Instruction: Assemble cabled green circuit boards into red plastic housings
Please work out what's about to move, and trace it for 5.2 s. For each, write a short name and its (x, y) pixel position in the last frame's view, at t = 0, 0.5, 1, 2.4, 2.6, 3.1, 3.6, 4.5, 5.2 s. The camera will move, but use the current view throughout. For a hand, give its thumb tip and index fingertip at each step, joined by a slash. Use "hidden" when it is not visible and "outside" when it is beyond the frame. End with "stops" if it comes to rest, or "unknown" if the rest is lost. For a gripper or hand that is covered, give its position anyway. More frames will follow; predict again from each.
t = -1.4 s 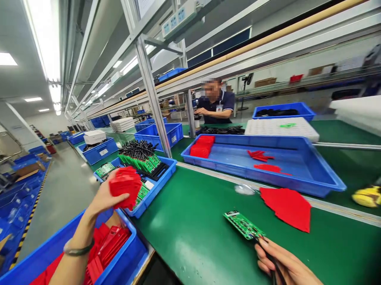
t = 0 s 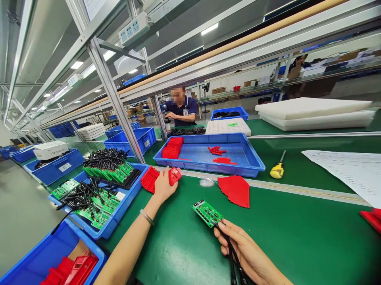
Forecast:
green circuit board with black cables: (208, 214) (225, 198) (208, 210) (205, 217) (200, 214) (198, 213) (197, 212) (194, 209) (197, 212)
red plastic housing: (174, 176) (203, 206) (203, 210) (202, 215) (198, 213) (196, 211) (194, 210) (192, 207) (194, 209)
left hand: (179, 183)/(171, 168) (202, 198)/(204, 188) (212, 210)/(197, 187) (206, 206)/(209, 197) (199, 200)/(199, 194) (195, 201)/(196, 193) (195, 201)/(197, 192) (193, 199)/(192, 190) (195, 203)/(196, 192)
right hand: (216, 221)/(217, 227) (239, 210)/(227, 221) (216, 231)/(210, 213) (218, 227)/(225, 235) (214, 235)/(215, 237) (211, 229)/(212, 245) (208, 229)/(211, 248) (208, 236)/(206, 231) (208, 232)/(215, 250)

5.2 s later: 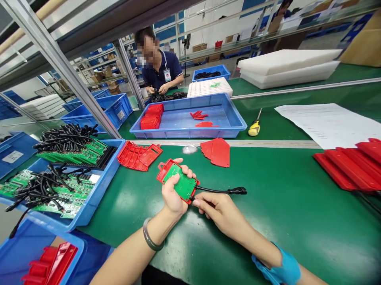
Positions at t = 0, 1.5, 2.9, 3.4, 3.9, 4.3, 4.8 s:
green circuit board with black cables: (181, 183) (181, 183) (183, 185) (183, 182) (182, 182) (186, 183) (191, 184)
red plastic housing: (179, 181) (179, 181) (182, 184) (181, 182) (181, 181) (184, 181) (190, 183)
left hand: (179, 174)/(180, 163) (178, 176)/(180, 164) (181, 174)/(183, 165) (178, 172)/(179, 164) (179, 172)/(183, 162) (184, 173)/(189, 162) (193, 176)/(199, 167)
right hand: (193, 199)/(200, 213) (192, 198)/(194, 212) (203, 194)/(205, 201) (205, 190)/(206, 198) (197, 192)/(196, 197) (198, 190)/(201, 195) (196, 191)/(189, 194)

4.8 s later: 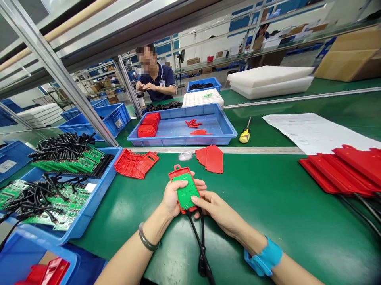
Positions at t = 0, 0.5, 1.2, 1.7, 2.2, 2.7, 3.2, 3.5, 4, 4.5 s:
green circuit board with black cables: (186, 191) (198, 181) (187, 174) (192, 179) (192, 184) (188, 177) (187, 179) (189, 179) (190, 182) (195, 188)
red plastic housing: (185, 190) (198, 181) (187, 175) (192, 180) (195, 186) (188, 178) (187, 179) (189, 179) (190, 182) (196, 186)
flat red plastic cover: hidden hidden (214, 161) (215, 162) (205, 183) (220, 185) (221, 184) (221, 184) (220, 192) (215, 185)
left hand: (188, 183)/(193, 174) (203, 191)/(202, 183) (192, 180)/(190, 174) (195, 183)/(196, 177) (193, 179)/(202, 181) (192, 180)/(191, 176) (191, 181)/(188, 175) (192, 181)/(188, 173) (194, 184)/(194, 179) (194, 180)/(201, 182)
right hand: (190, 198)/(185, 200) (199, 192)/(192, 187) (207, 176)/(210, 155) (210, 176)/(212, 151) (203, 203)/(198, 171) (209, 196)/(209, 177) (196, 199)/(199, 208) (195, 201)/(199, 211) (220, 208)/(214, 177) (215, 203)/(210, 170)

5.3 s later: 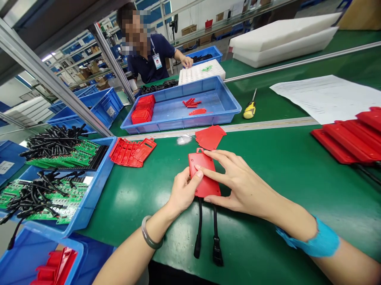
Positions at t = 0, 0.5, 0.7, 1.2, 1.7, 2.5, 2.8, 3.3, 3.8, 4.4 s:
red plastic housing: (201, 176) (209, 176) (208, 176) (217, 172) (201, 181) (200, 184) (200, 179) (200, 179) (191, 175) (193, 176)
flat red plastic cover: (204, 175) (209, 176) (209, 176) (218, 171) (203, 178) (201, 182) (202, 176) (201, 176) (193, 174) (194, 176)
left hand: (201, 171)/(206, 171) (210, 178)/(208, 159) (207, 176)/(208, 163) (204, 191)/(221, 176) (204, 185)/(203, 178) (211, 185)/(207, 183) (199, 179)/(198, 174) (206, 187)/(205, 172) (198, 185)/(211, 187) (187, 165)/(188, 156)
right hand: (207, 194)/(196, 169) (212, 171)/(198, 164) (211, 171)/(198, 166) (217, 164)/(211, 164) (211, 168)/(206, 179) (208, 178)/(207, 182) (206, 186)/(206, 176) (209, 184)/(209, 178) (211, 172)/(197, 176) (207, 175)/(195, 170)

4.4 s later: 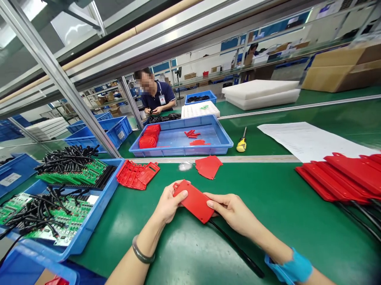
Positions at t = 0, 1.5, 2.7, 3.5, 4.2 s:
double green circuit board panel with cables: hidden hidden (75, 219) (176, 187) (201, 203)
left hand: (189, 191)/(190, 183) (193, 195)/(196, 189) (81, 207)/(87, 205) (162, 192)/(164, 188) (195, 196)/(200, 201)
right hand: (206, 202)/(195, 197) (275, 175)/(278, 163) (198, 214)/(191, 200) (211, 196)/(198, 183) (215, 191)/(210, 189)

